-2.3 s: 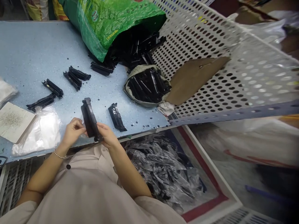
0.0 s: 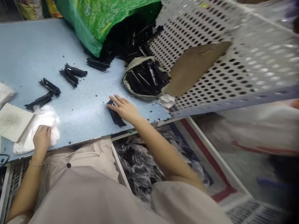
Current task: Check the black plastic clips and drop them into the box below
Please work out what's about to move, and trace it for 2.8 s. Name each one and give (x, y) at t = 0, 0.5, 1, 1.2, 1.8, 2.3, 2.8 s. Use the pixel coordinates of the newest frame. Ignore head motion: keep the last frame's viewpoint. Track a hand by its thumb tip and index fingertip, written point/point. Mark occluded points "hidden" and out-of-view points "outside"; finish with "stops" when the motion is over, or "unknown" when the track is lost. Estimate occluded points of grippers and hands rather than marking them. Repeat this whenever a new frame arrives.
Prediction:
black plastic clip: (116, 113) (70, 119) (87, 121) (86, 128) (87, 119) (133, 137) hidden
small clear plastic bag: hidden (61, 126) (74, 124) (77, 114) (87, 118) (134, 139) hidden
small clear plastic bag: hidden hidden hidden hidden (94, 102) (100, 113) (89, 124)
left hand: (51, 128)/(50, 130) (61, 128)/(59, 128) (66, 124)/(68, 114) (73, 125)/(76, 114) (87, 138)/(95, 129) (94, 119)/(96, 110) (78, 128)/(82, 126)
right hand: (117, 109)/(108, 107) (75, 124)/(71, 125) (88, 127)/(86, 131) (87, 132)/(86, 132) (92, 125)/(92, 118) (140, 146)/(140, 143) (158, 122)/(155, 122)

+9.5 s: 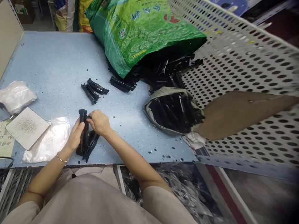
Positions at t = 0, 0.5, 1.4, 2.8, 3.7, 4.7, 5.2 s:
black plastic clip: (83, 131) (84, 136) (86, 144) hidden hidden hidden hidden
black plastic clip: (90, 93) (90, 93) (82, 130) hidden hidden hidden hidden
black plastic clip: (98, 87) (98, 87) (98, 87) (85, 133) (118, 141) (102, 133) (92, 124)
right hand: (86, 119)/(87, 118) (85, 131)/(87, 132) (88, 116)/(90, 119) (89, 116)/(90, 119) unknown

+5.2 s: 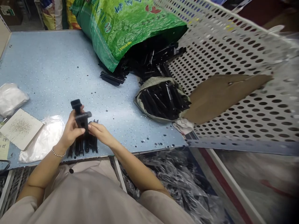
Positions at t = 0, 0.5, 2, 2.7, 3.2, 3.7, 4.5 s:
black plastic clip: (80, 118) (90, 123) (60, 130) hidden hidden hidden hidden
black plastic clip: (112, 78) (112, 78) (112, 78) (98, 93) (81, 127) (69, 122) (73, 133)
right hand: (88, 124)/(92, 132) (97, 116)/(98, 125) (91, 119)/(90, 122) (101, 100)/(101, 98) (84, 110)/(86, 113) (88, 117)/(88, 120) (83, 136)/(81, 122)

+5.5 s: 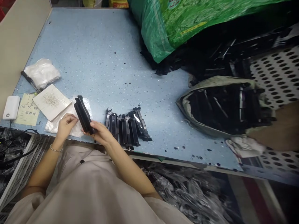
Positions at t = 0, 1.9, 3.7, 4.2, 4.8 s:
large green woven sack: (192, 22) hidden outside (159, 4) (145, 19)
right hand: (91, 124)/(88, 123) (139, 132)/(137, 133) (172, 18)/(169, 27) (94, 30)/(95, 42) (103, 64)/(103, 65)

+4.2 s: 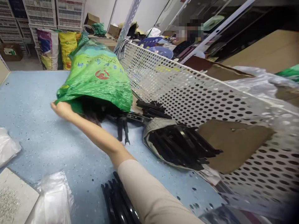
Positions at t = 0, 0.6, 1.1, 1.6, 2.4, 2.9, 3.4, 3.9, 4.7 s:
large green woven sack: (96, 78) (91, 83) stops
black plastic clip: hidden (93, 161) (87, 151) outside outside outside hidden hidden hidden
black plastic clip: hidden (61, 172) (61, 172) (61, 172) (61, 172) (60, 162) outside (47, 163) (43, 159)
right hand: (51, 101)/(55, 108) (67, 130)/(67, 129) (87, 162)/(90, 151) (97, 215)/(96, 207) outside/(112, 209) outside/(98, 209) outside/(93, 202) outside/(94, 203) outside

